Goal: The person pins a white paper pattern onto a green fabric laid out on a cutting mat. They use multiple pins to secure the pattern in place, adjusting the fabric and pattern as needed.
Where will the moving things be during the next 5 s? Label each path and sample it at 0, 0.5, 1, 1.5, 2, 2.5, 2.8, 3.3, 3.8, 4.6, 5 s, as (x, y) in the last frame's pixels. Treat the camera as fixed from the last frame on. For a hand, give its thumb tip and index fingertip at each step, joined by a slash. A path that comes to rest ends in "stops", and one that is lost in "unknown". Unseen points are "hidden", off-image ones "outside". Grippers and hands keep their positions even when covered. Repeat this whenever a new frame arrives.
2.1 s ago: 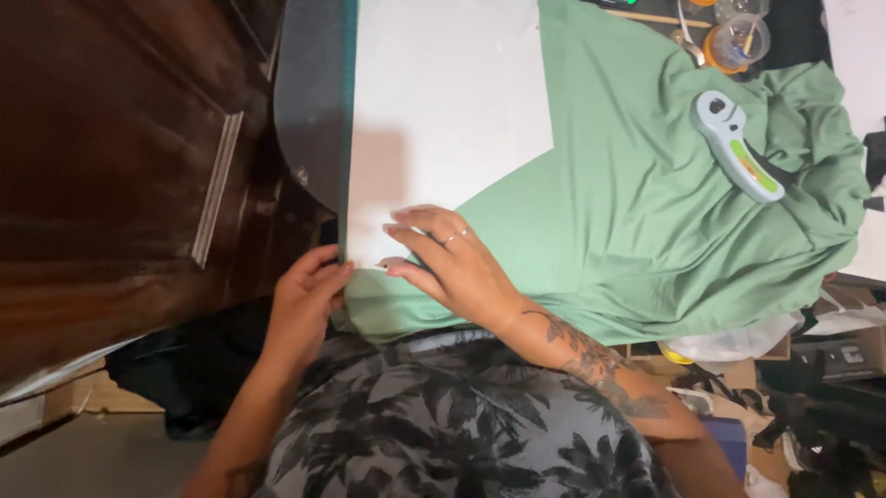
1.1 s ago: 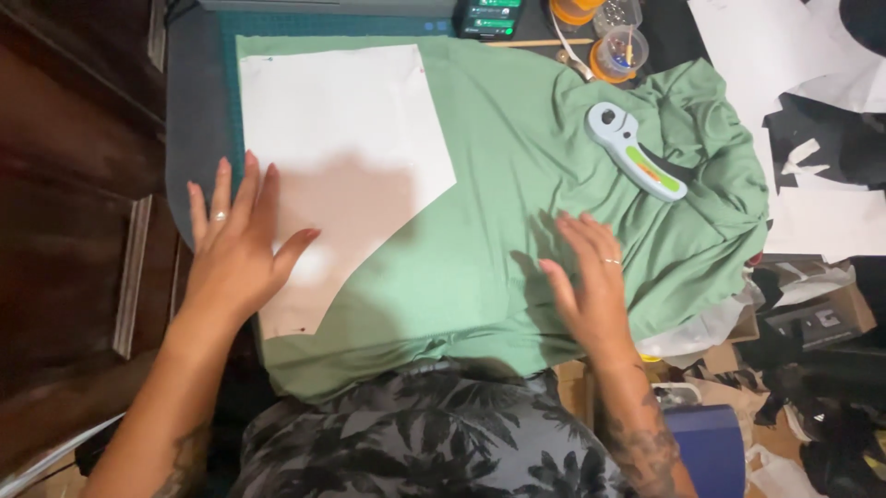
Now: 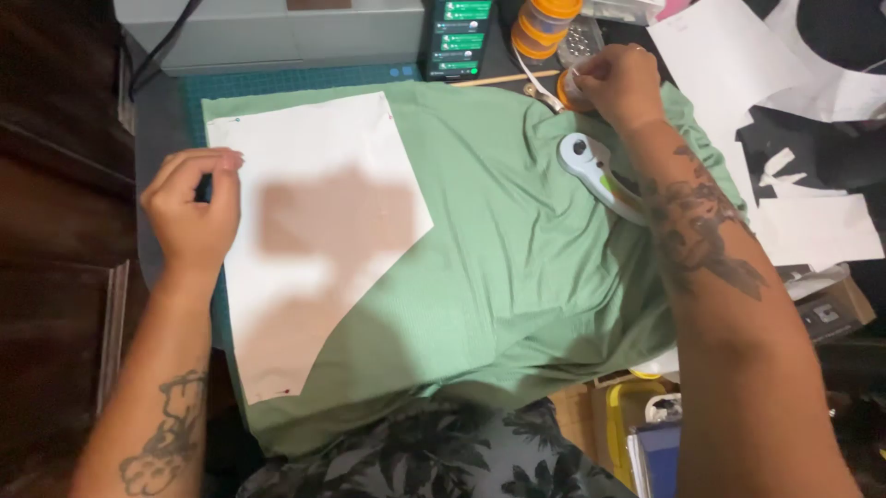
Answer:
left hand: (219, 164)/(238, 163) (228, 167)/(245, 172) (231, 171)/(249, 174) (229, 174)/(250, 174) (229, 166)/(244, 174) (234, 167)/(241, 176) stops
right hand: (581, 79)/(584, 75) (587, 67)/(596, 72) (610, 50)/(614, 55) (627, 26)/(633, 33) (479, 109)/(472, 97) (478, 102)/(475, 100) (484, 85)/(481, 86) (487, 105)/(481, 102) (484, 93)/(479, 89) (458, 57)/(474, 51) (467, 47)/(483, 44)

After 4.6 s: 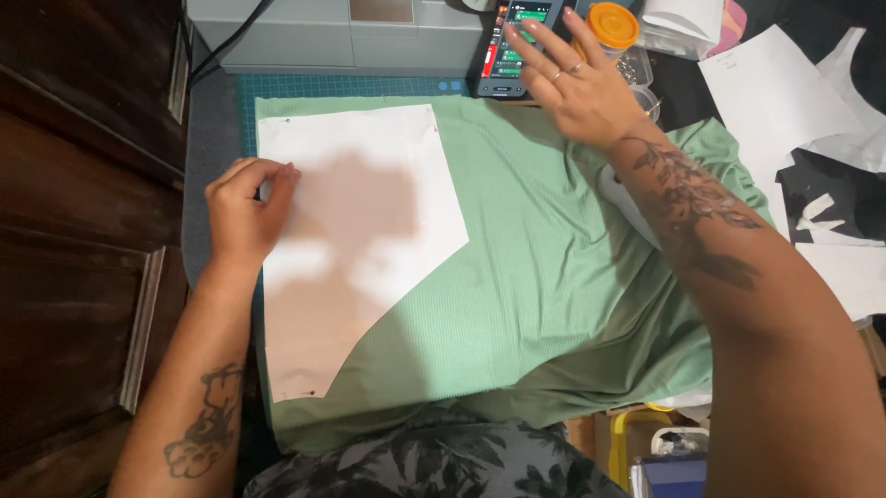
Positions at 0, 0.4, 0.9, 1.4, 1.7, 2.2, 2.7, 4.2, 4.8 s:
sewing pin with teal head: hidden hidden hidden hidden hidden (551, 241) (519, 249) (501, 195) (478, 256)
left hand: (287, 166)/(288, 180) (286, 166)/(287, 179) (284, 166)/(288, 178) (286, 168)/(289, 178) (288, 167)/(290, 178) (446, 208)/(445, 184) (463, 228)/(447, 157) (466, 243)/(448, 156) (464, 239)/(447, 155)
right hand: (518, 78)/(533, 73) (529, 70)/(544, 68) (534, 66)/(539, 69) (544, 60)/(552, 64) (544, 74)/(551, 71) (557, 250)/(554, 239) (524, 253)/(535, 252) (511, 184)/(517, 187) (490, 259)/(488, 254)

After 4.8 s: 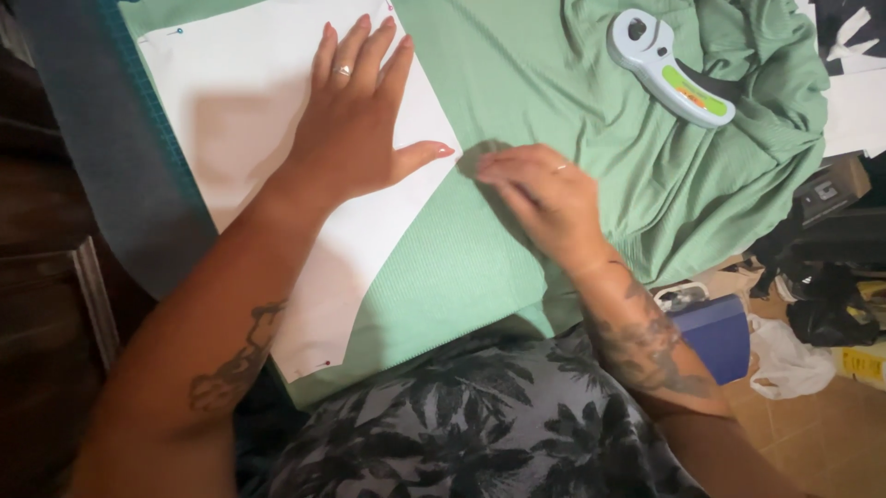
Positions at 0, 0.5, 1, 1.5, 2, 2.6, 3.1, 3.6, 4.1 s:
sewing pin with teal head: (475, 174) (462, 169) (462, 165) (459, 164) (455, 167) (457, 170) (455, 165) (452, 160) (446, 156)
left hand: (450, 154)/(406, 44) (450, 155)/(406, 43) (450, 156)/(407, 44) (448, 155)/(406, 41) (448, 155)/(406, 42) (448, 157)/(404, 43) (447, 159)/(405, 43) (427, 153)/(426, 150) (427, 148)/(423, 151)
right hand: (490, 175)/(486, 170) (472, 183)/(468, 180) (473, 178)/(469, 172) (472, 179)/(468, 175) (471, 184)/(464, 179) (467, 181)/(463, 172) (462, 175)/(459, 165) (454, 167)/(472, 172) (450, 165)/(462, 163)

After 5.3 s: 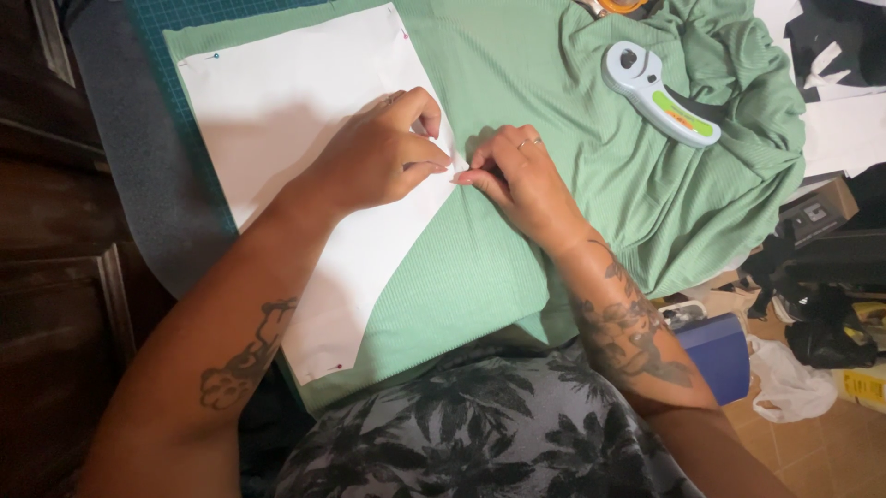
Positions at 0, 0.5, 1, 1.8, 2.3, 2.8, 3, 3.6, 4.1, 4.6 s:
left hand: (435, 156)/(446, 170) (444, 162)/(448, 158) (445, 164)/(448, 162) (414, 134)/(391, 75) (356, 194)/(294, 120) (379, 285)/(348, 224) (373, 293)/(331, 225) (289, 316)/(255, 278) (275, 310)/(242, 272) (312, 272)/(299, 241)
right hand: (461, 180)/(480, 166) (473, 176)/(460, 150) (469, 169)/(458, 154) (466, 194)/(456, 151) (470, 204)/(464, 154) (563, 241)/(570, 202) (596, 245)/(608, 212) (657, 240)/(668, 209) (706, 232)/(710, 206) (678, 162)/(697, 121)

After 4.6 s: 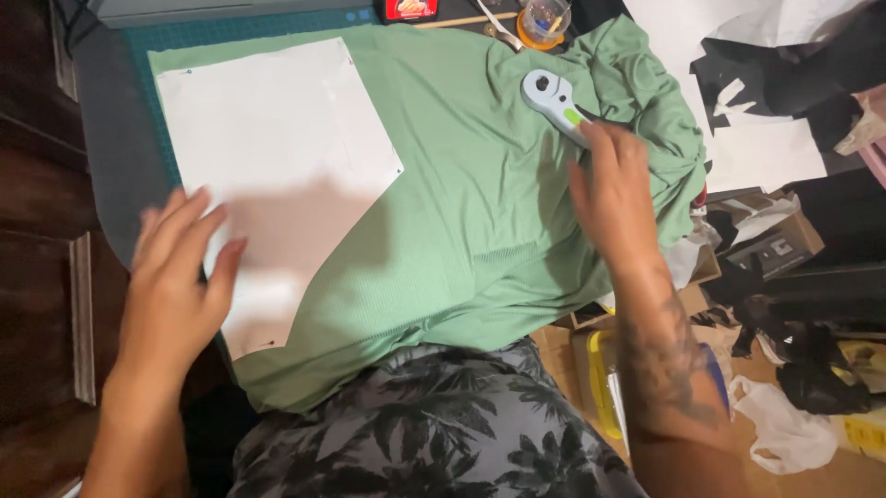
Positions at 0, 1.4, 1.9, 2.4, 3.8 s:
light blue rotary cutter with green grip: (562, 113) (424, 186) (421, 185) (475, 149) (547, 128)
left hand: (239, 244)/(227, 215) (385, 179)/(345, 91) (384, 180)/(345, 91) (384, 179)/(345, 92) (236, 154)/(183, 100)
right hand: (574, 163)/(582, 126) (427, 202)/(428, 163) (425, 202)/(426, 161) (470, 170)/(499, 125) (411, 146)/(405, 103)

